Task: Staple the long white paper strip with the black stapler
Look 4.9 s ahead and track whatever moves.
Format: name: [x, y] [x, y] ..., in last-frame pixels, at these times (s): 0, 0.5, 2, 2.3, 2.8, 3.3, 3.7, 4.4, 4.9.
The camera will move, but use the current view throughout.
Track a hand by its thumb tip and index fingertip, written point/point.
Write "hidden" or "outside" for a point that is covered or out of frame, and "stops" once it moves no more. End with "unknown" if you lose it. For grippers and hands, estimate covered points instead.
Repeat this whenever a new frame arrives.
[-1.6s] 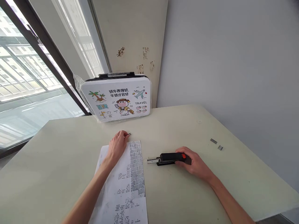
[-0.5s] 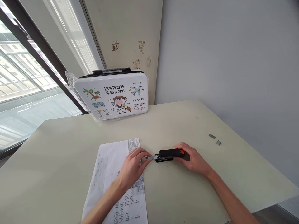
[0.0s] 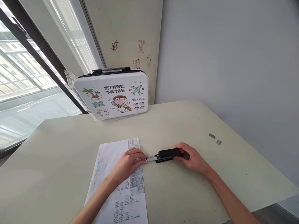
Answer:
black stapler with red button: [172, 154] [171, 155] [171, 157] [172, 157] [172, 158] [162, 163] [161, 164] [170, 160] [176, 158]
long white printed paper: [118, 184] [118, 184] hidden [134, 170] [140, 162] stops
left hand: [147, 161]/[149, 160] [162, 159]/[157, 156] unknown
right hand: [174, 156]/[173, 152] [174, 156]/[172, 153] [173, 160]/[172, 155] [173, 160]/[172, 155] [175, 158]/[171, 152] [150, 148]/[149, 143] [150, 149]/[149, 144] [151, 150]/[149, 145] [150, 153]/[147, 143]

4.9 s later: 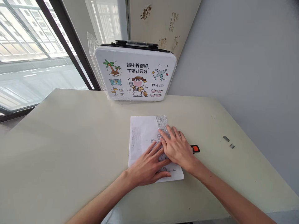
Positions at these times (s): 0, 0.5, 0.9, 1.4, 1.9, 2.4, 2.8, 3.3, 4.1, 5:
black stapler with red button: [189, 149] [182, 151] [202, 150] [209, 147] [190, 135] [156, 130] [156, 130] [155, 130] [151, 138] [154, 130]
long white printed paper: [152, 146] [150, 148] [151, 150] [200, 138] [208, 141] stops
left hand: [171, 176]/[179, 158] [160, 174]/[168, 158] [130, 168]/[136, 149] [189, 159]/[190, 141] [175, 146]/[180, 140] [134, 126]/[136, 127] [130, 124]/[131, 124] [120, 120]/[122, 121] [128, 126]/[136, 125] [141, 134]/[141, 127]
right hand: [162, 139]/[159, 130] [180, 151]/[175, 143] [203, 154]/[202, 149] [212, 153]/[213, 148] [191, 138]/[191, 134] [157, 132]/[156, 127] [169, 126]/[161, 125] [163, 129]/[159, 128] [155, 145]/[146, 143] [158, 135]/[155, 128]

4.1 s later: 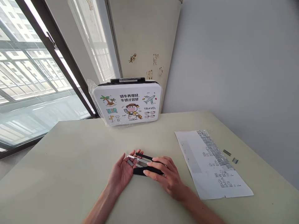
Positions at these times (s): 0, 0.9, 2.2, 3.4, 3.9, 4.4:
black stapler with red button: [148, 166] [152, 155] [137, 135] stops
silver staple strip: hidden [131, 163] [160, 155] [242, 162] stops
left hand: [128, 153]/[135, 151] [139, 161]/[140, 153] [132, 153]/[144, 155] [138, 157]/[141, 157] stops
right hand: [154, 172]/[143, 172] [157, 159]/[153, 153] [162, 156]/[159, 155] [198, 183]/[193, 184] [174, 196]/[172, 204] [174, 196]/[171, 204]

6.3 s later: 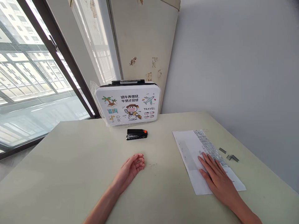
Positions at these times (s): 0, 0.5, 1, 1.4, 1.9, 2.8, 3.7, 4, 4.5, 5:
long white printed paper: [205, 160] [177, 177] [139, 186] stops
thin gray staple strip: [222, 151] [222, 151] [222, 151] [222, 151] [190, 139] [153, 137] [153, 138] [153, 138] [152, 138] [150, 141]
left hand: [138, 155]/[143, 157] [143, 159]/[147, 161] [144, 170]/[146, 155] [143, 169]/[145, 155] [144, 168]/[146, 155] [143, 167]/[146, 154] [130, 156]/[131, 149] stops
right hand: [201, 171]/[199, 156] [175, 194]/[173, 174] [156, 208]/[158, 185] [216, 159]/[231, 152] [185, 139]/[186, 134] [157, 130]/[152, 131] [171, 136]/[168, 137] [167, 139]/[164, 138] [155, 129]/[148, 129] [154, 131]/[149, 132]

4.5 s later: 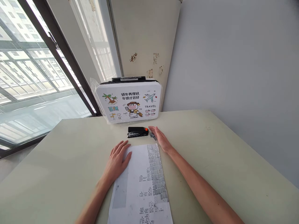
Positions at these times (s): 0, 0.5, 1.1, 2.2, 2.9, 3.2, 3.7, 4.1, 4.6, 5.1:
black stapler with red button: [138, 132] [138, 132] [138, 132] [164, 131] [191, 165] [192, 172] stops
left hand: [131, 153]/[132, 146] [131, 153]/[132, 146] [131, 153]/[132, 146] [132, 156]/[132, 147] [151, 140]/[154, 140] [142, 138]/[143, 138] [143, 141]/[145, 138] [139, 138]/[140, 139] [143, 135]/[146, 138] [185, 181]/[179, 168]
right hand: [156, 127]/[149, 127] [155, 129]/[150, 130] [153, 129]/[151, 129] [164, 131]/[164, 130] [190, 168]/[187, 162] [191, 175]/[188, 169] [204, 163]/[193, 163] [205, 162]/[194, 161] [205, 162]/[194, 162] [202, 166]/[192, 164]

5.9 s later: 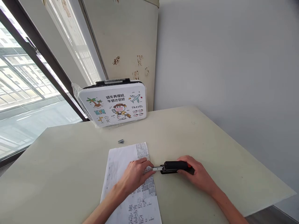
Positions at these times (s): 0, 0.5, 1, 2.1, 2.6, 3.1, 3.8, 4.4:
left hand: [156, 171]/[154, 169] [143, 172]/[149, 164] [148, 165]/[151, 161] [159, 169]/[164, 167] [161, 170]/[164, 168] [159, 170]/[162, 165] [169, 175]/[163, 167] [144, 171]/[146, 164]

